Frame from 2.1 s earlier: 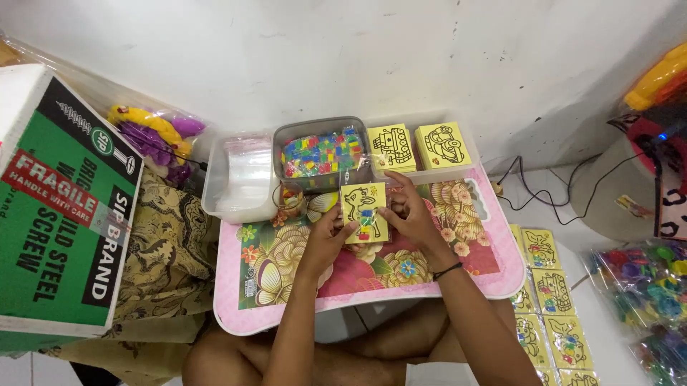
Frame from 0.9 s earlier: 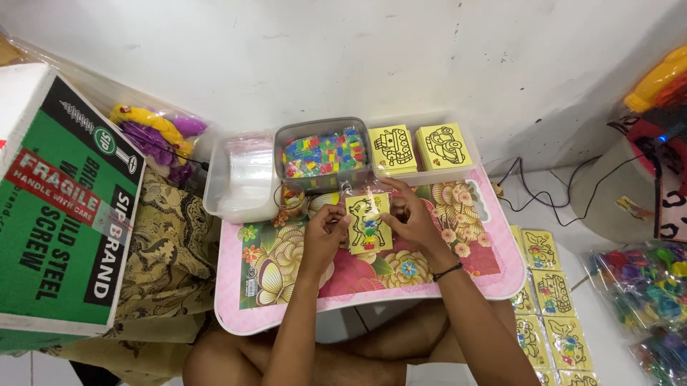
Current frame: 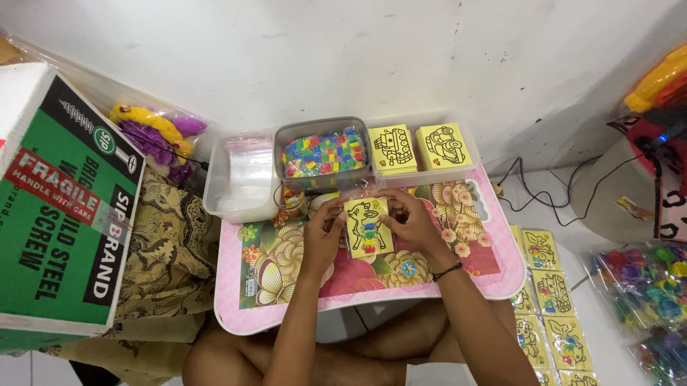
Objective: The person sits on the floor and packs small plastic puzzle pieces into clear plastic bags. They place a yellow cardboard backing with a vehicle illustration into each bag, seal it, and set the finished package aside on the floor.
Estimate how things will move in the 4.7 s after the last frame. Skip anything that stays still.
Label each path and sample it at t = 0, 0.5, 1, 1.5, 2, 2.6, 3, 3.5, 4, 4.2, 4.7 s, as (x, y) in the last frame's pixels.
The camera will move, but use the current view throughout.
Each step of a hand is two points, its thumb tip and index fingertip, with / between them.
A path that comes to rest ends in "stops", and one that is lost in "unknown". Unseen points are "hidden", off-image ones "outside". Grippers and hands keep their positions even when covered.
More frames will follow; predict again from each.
left hand: (343, 214)/(348, 199) (343, 214)/(347, 202) (342, 214)/(345, 200) (345, 215)/(350, 199) (343, 211)/(348, 202) (341, 210)/(347, 209) (340, 210)/(347, 208) (342, 212)/(345, 209) (340, 211)/(347, 212) (339, 211)/(346, 215) (353, 219)/(359, 215)
right hand: (382, 217)/(374, 196) (380, 219)/(373, 200) (382, 217)/(377, 189) (381, 218)/(375, 194) (382, 216)/(377, 200) (379, 216)/(380, 205) (380, 214)/(380, 207) (383, 204)/(381, 208) (386, 204)/(383, 215) stops

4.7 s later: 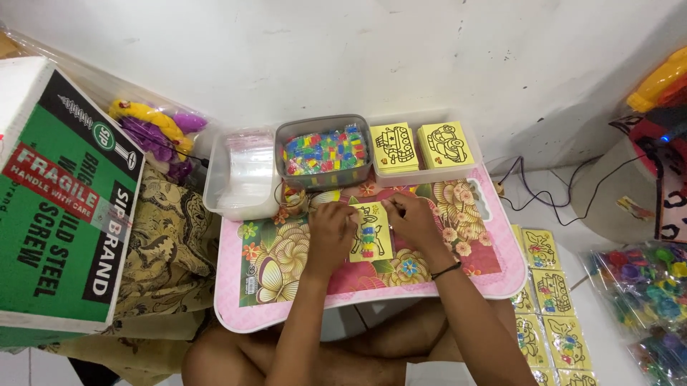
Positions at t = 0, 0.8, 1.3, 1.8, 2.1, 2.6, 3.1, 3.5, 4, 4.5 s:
left hand: (353, 216)/(359, 212) (363, 225)/(361, 206) (362, 223)/(356, 197) (362, 219)/(347, 197) (357, 214)/(346, 204) (345, 220)/(341, 213) (344, 218)/(341, 203) (343, 218)/(343, 203) (341, 218)/(344, 206) (337, 220)/(341, 206)
right hand: (385, 204)/(385, 213) (367, 219)/(370, 213) (367, 223)/(361, 201) (373, 216)/(383, 194) (374, 218)/(385, 195) (380, 218)/(385, 210) (390, 215)/(387, 217) (393, 218)/(388, 220) (392, 217)/(388, 220) (395, 215)/(403, 213)

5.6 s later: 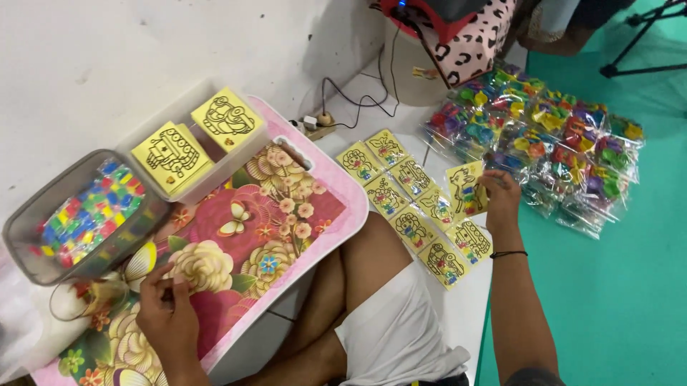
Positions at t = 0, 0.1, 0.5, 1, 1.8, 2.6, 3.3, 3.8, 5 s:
bagged yellow animal card with colorful pieces: (468, 190) (466, 195) (447, 203) (440, 200) (437, 197) (431, 196) (442, 203) stops
right hand: (483, 180)/(486, 174) (482, 190)/(481, 181) (463, 196)/(462, 188) (445, 200)/(451, 184) (432, 213)/(435, 190) (430, 213)/(432, 194) (413, 197)/(410, 181) (411, 199)/(411, 184) (431, 213)/(432, 195)

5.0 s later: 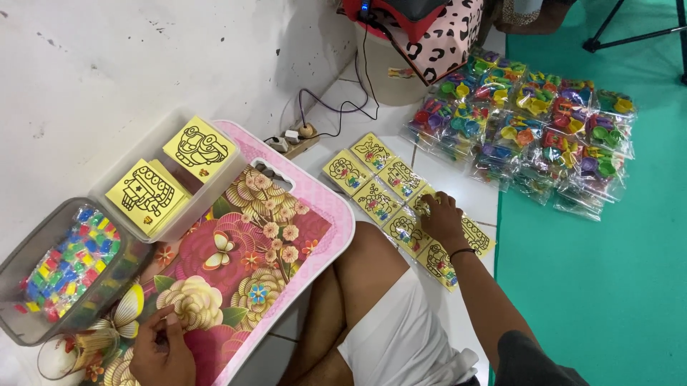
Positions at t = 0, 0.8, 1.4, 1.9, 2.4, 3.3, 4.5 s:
left hand: (173, 319)/(171, 312) (175, 315)/(174, 307) (183, 313)/(179, 305) (174, 314)/(169, 303) (149, 329)/(150, 317) outside outside
right hand: (425, 218)/(423, 200) (400, 240)/(397, 223) (381, 176)/(386, 157) (156, 293)/(158, 285) (175, 278)/(192, 273) (167, 255)/(192, 258) (164, 256)/(193, 263)

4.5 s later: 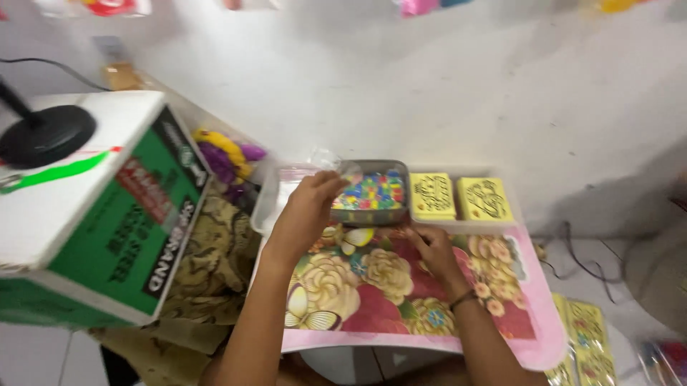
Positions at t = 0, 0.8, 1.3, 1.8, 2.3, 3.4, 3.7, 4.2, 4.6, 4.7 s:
clear plastic bag: (334, 172) (404, 257) (386, 246) (395, 251) (402, 247) (400, 247) (402, 244) (400, 239) stops
left hand: (332, 195)/(350, 189) (390, 272)/(399, 278) (367, 278)/(382, 268) (371, 257)/(363, 234) (387, 246)/(388, 248) (385, 245)/(380, 261) (372, 229)/(381, 267) (390, 253)/(388, 255) (389, 245)/(385, 257) (388, 245)/(385, 256)
right hand: (410, 230)/(413, 250) (414, 246)/(410, 253) (422, 241)/(418, 240) (432, 235)/(429, 236) (431, 234)/(428, 238) (439, 234)/(428, 236) (444, 223)/(428, 224) (444, 222)/(430, 241) (456, 218)/(437, 241) (453, 221)/(444, 248)

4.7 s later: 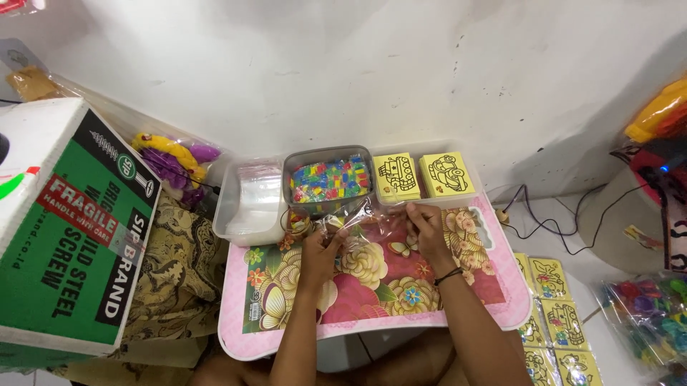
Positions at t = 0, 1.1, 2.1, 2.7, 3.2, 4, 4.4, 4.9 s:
clear plastic bag: (364, 221) (350, 218) (357, 215) (359, 226) (362, 233) (364, 228) (368, 223) (370, 223)
yellow card with ship drawing: (396, 175) (397, 170) (421, 175) (418, 200) (416, 202) (379, 219) (375, 219) (372, 221)
left hand: (349, 230)/(348, 242) (335, 226)/(344, 237) (335, 224)/(343, 238) (351, 233)/(352, 246) (351, 234)/(353, 246) (353, 234)/(354, 238) (348, 232)/(354, 238) (347, 232)/(350, 245)
right hand: (408, 197)/(403, 226) (404, 186)/(423, 186) (416, 193)/(450, 151) (429, 197)/(446, 181) (432, 198)/(447, 192) (395, 217)/(408, 208) (397, 216)/(399, 212) (391, 223)/(395, 215)

